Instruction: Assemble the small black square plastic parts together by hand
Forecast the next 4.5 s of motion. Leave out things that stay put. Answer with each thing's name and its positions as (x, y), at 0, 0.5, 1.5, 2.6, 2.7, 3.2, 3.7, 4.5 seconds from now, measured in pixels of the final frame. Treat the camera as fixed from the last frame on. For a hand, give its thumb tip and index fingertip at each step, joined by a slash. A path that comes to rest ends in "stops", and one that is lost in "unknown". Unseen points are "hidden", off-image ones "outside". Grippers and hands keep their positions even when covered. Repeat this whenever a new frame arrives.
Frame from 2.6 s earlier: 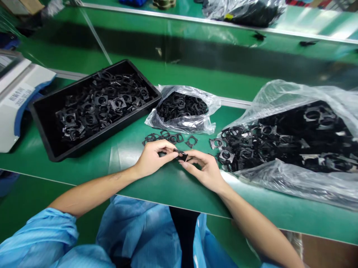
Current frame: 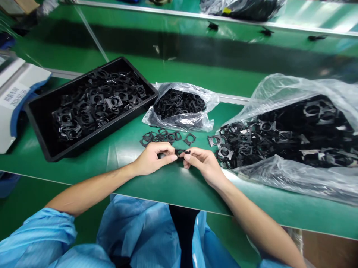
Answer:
right hand: (182, 155)/(183, 160) (178, 157)/(181, 164) (178, 157)/(181, 163) (180, 158)/(180, 164) (180, 157)/(180, 164) (180, 161)/(178, 167) (180, 158)/(180, 164) (180, 157)/(179, 158)

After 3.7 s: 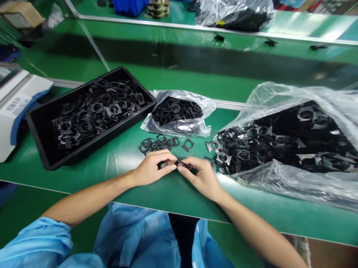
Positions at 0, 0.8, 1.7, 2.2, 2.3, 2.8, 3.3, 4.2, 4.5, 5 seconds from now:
left hand: (176, 164)/(176, 165) (175, 159)/(173, 162) (176, 162)/(174, 161) (176, 161)/(174, 162) (176, 163)/(174, 164) (177, 162)/(177, 163) (176, 161)/(175, 157) (175, 158)/(176, 159) (177, 159)/(172, 164) (175, 158)/(172, 162)
right hand: (177, 164)/(177, 170) (177, 163)/(176, 164) (178, 162)/(177, 164) (179, 163)/(178, 166) (177, 164)/(178, 168) (179, 163)/(179, 168) (180, 161)/(181, 160) (182, 159)/(182, 159) (180, 160)/(181, 162) (178, 161)/(182, 171)

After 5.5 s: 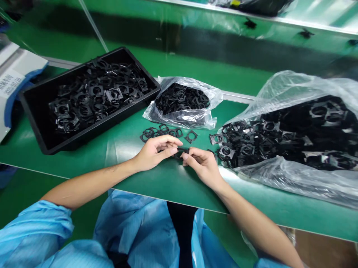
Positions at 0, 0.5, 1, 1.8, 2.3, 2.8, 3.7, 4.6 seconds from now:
left hand: (179, 149)/(181, 145) (180, 152)/(179, 146) (180, 151)/(176, 148) (180, 151)/(177, 150) (180, 152)/(179, 152) (181, 155)/(179, 153) (182, 152)/(175, 159) (181, 151)/(181, 156)
right hand: (180, 153)/(186, 164) (181, 156)/(184, 156) (179, 157)/(181, 158) (180, 155)/(180, 154) (181, 154)/(181, 157) (183, 152)/(186, 160) (184, 158)/(185, 158) (184, 156)/(187, 156)

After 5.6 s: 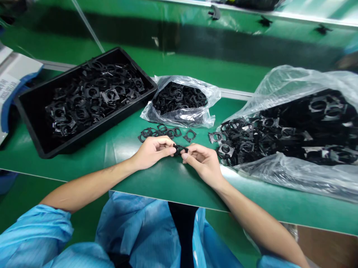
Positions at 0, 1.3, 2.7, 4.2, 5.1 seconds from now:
right hand: (180, 156)/(184, 155) (181, 156)/(186, 158) (181, 156)/(184, 161) (178, 157)/(184, 165) (177, 156)/(181, 163)

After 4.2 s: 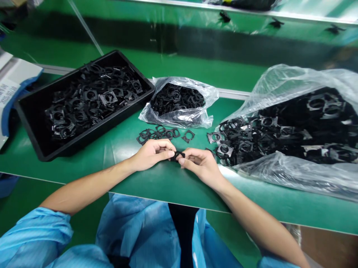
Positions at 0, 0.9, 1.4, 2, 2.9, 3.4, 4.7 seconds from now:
right hand: (176, 158)/(182, 165) (175, 156)/(180, 164) (175, 157)/(180, 163) (176, 157)/(177, 162) stops

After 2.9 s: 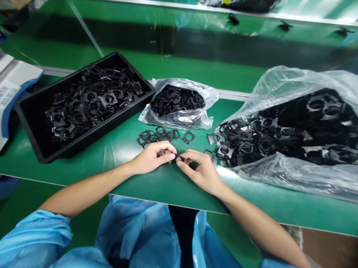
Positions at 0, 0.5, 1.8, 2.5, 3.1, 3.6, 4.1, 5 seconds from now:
right hand: (177, 159)/(176, 164) (177, 159)/(176, 163) (177, 158)/(177, 163) (176, 158)/(178, 164) (175, 159)/(178, 163) (178, 156)/(175, 159) (181, 154)/(176, 156) (183, 154)/(182, 156)

